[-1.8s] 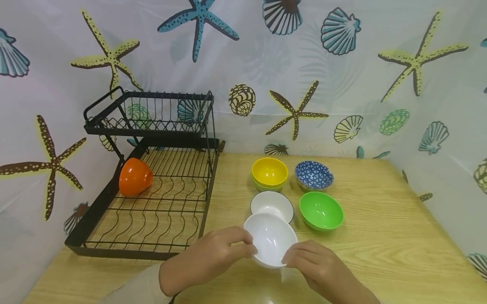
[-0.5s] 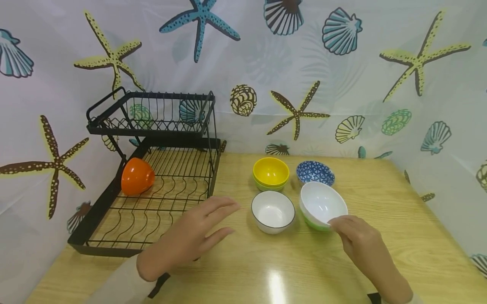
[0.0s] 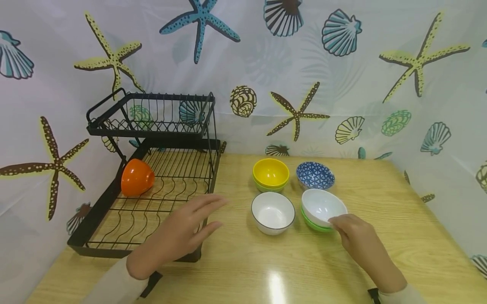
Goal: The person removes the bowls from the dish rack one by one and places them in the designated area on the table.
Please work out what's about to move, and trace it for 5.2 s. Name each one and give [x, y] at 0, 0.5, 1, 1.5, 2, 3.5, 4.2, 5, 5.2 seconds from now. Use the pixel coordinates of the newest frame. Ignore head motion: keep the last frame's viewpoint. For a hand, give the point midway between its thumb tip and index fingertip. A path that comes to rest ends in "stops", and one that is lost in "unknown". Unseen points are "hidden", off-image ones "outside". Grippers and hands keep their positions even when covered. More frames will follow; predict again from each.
left hand: [227, 209] [221, 206] [217, 205] [205, 189] [188, 177] [138, 170] [139, 173] [142, 172] [144, 170]
right hand: [329, 221] [329, 222] [328, 223] [322, 222] [312, 223] [304, 227] [303, 230] stops

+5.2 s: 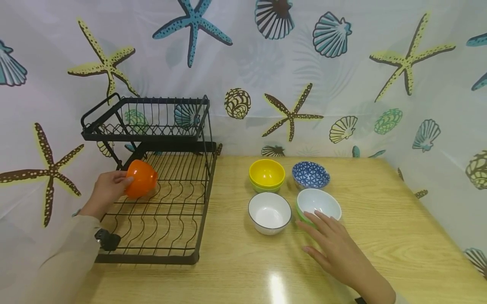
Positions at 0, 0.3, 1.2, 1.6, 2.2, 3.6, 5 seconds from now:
orange bowl: [141, 179] [145, 178] [158, 179] [167, 186] [180, 196] [230, 228] [260, 246]
left hand: [140, 175] [145, 173] [159, 173] [167, 181] [180, 193] [219, 236] [245, 255]
right hand: [298, 231] [299, 232] [297, 235] [295, 234] [293, 235] [289, 237] [274, 257]

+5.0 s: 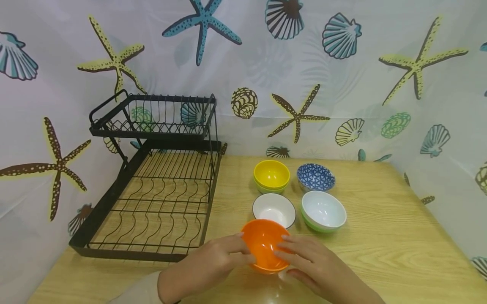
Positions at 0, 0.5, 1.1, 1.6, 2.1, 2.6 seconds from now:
orange bowl: [266, 246] [270, 247] [272, 246] [308, 213] [327, 203] [325, 207]
left hand: [250, 255] [253, 256] [256, 255] [257, 239] [249, 239] [247, 240]
right hand: [280, 258] [284, 262] [286, 264] [318, 232] [329, 217] [328, 222]

